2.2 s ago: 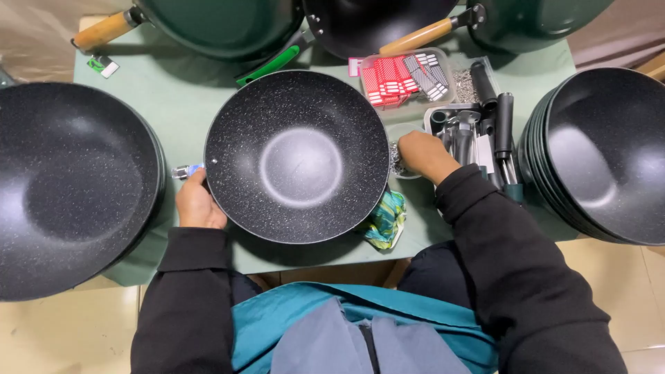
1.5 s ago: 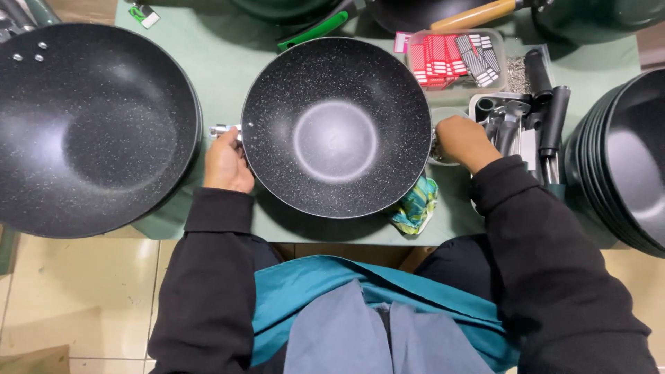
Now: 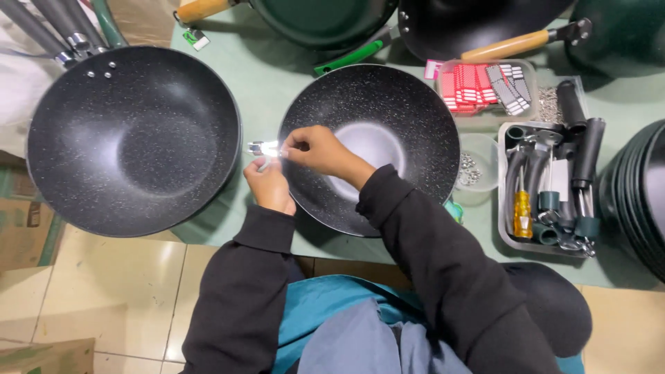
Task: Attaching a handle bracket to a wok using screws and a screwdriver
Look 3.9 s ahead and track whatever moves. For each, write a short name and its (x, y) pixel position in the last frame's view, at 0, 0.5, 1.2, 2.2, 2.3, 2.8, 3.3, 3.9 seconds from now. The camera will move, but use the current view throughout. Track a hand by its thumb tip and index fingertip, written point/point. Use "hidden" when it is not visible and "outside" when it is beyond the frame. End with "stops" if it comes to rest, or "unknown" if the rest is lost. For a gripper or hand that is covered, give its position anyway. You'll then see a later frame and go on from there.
left hand: (272, 161)/(260, 163) (276, 155)/(275, 153) (270, 159)/(271, 158) (269, 162)/(269, 160) (268, 162)/(268, 160) (273, 158)/(272, 156) (287, 163)/(278, 159) (282, 158)/(277, 158)
right hand: (285, 153)/(284, 152) (283, 157)/(282, 155) (293, 154)/(292, 147) (295, 154)/(293, 148) (295, 154)/(295, 149) (300, 158)/(294, 151) stops

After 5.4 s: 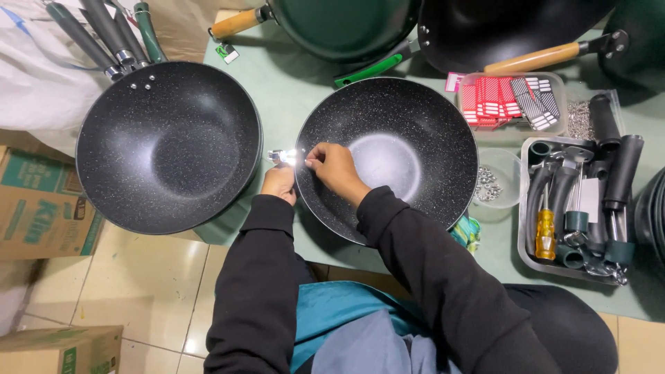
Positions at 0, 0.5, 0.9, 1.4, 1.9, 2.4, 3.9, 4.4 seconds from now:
left hand: (307, 172)/(306, 171) (302, 168)/(303, 172) (301, 169)/(303, 173) (300, 172)/(302, 175) (295, 165)/(298, 166) (297, 166)/(302, 168) (300, 162)/(303, 171) (302, 164)/(304, 169)

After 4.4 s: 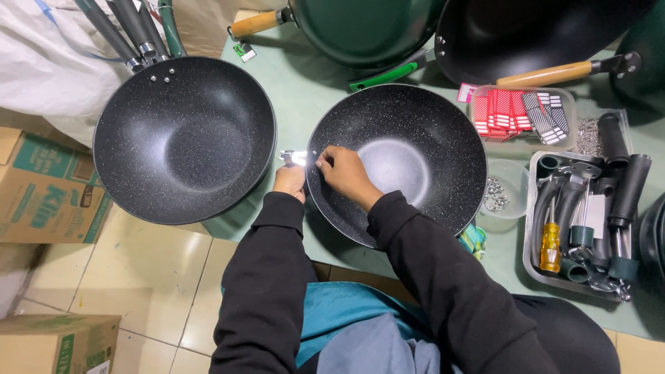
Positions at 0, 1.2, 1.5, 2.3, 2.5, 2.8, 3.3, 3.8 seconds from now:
shiny metal handle bracket: (294, 158) (295, 159) (295, 158) (295, 158) (295, 158) (296, 156) (297, 153) (300, 141)
left hand: (312, 166)/(314, 171) (313, 172)/(316, 176) (313, 175)/(316, 177) (310, 177)/(315, 178) (310, 169)/(313, 174) (310, 170)/(314, 175) (310, 166)/(316, 169) (314, 154)/(314, 152)
right hand: (319, 163)/(321, 164) (317, 165)/(319, 162) (320, 162)/(321, 161) (319, 163)/(321, 159) (318, 162)/(320, 161) (316, 167)/(318, 161) (310, 202)/(320, 160) (314, 193)/(318, 165)

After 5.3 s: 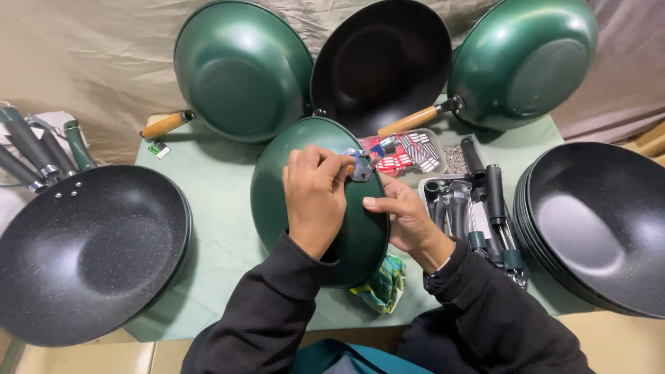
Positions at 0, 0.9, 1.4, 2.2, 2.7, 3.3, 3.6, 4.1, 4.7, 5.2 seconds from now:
speckled black wok with green underside: (320, 203) (315, 208) (314, 209) (312, 213) (312, 216) (310, 216) stops
shiny metal handle bracket: (367, 161) (375, 167) (375, 168) (372, 173) stops
left hand: (350, 161)/(349, 168) (359, 172)/(353, 167) (354, 172)/(355, 173) (356, 174)/(352, 174) (353, 174)/(353, 177) (362, 179)/(351, 175) (355, 176)/(352, 177) stops
right hand: (365, 201)/(357, 181) (367, 208)/(363, 188) (366, 207)/(362, 189) (362, 208)/(359, 190) (362, 206)/(360, 192) (360, 206)/(359, 192) (359, 209)/(358, 196) stops

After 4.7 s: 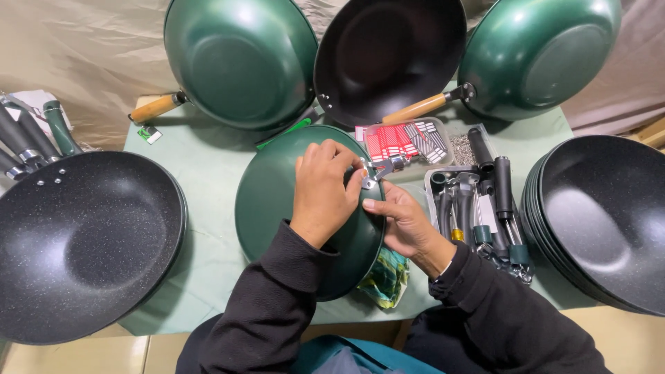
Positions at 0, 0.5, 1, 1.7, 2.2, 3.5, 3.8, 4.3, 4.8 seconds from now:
speckled black wok with green underside: (310, 212) (309, 213) (307, 212) (251, 178) (284, 203) (300, 197) stops
shiny metal handle bracket: (378, 170) (377, 170) (373, 166) (218, 174) (191, 231) (208, 233) stops
left hand: (361, 171)/(358, 172) (360, 171)/(356, 169) (353, 168)/(349, 169) (210, 185)/(211, 186) (209, 236)/(213, 240) (238, 234)/(230, 233) stops
right hand: (361, 204)/(362, 192) (362, 204)/(362, 191) (357, 200)/(357, 188) (249, 228)/(227, 201) (233, 267)/(215, 233) (405, 207)/(402, 206) (399, 210)/(400, 207) (404, 208)/(405, 204) (405, 205)/(406, 205)

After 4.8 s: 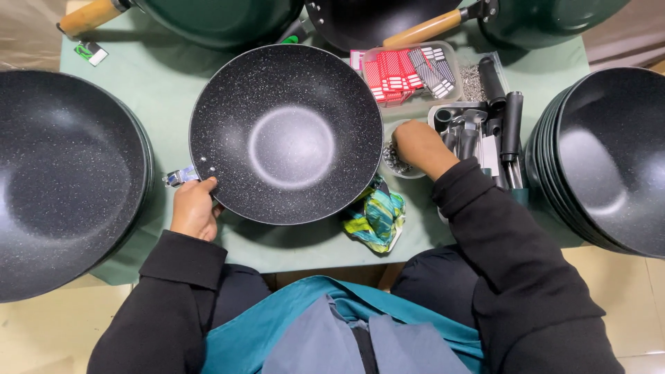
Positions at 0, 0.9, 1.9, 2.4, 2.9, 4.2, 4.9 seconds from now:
speckled black wok with green underside: (286, 134) (292, 129) (290, 131) (299, 131) stops
shiny metal handle bracket: (181, 177) (187, 173) (184, 171) (194, 174) stops
left hand: (218, 178)/(210, 176) (219, 186)/(219, 190) (203, 171)/(206, 171) (207, 188)/(209, 186) (214, 182)/(211, 177) stops
right hand: (404, 146)/(405, 146) (402, 124)/(411, 122) (204, 171)/(203, 167) (218, 174)/(216, 170) stops

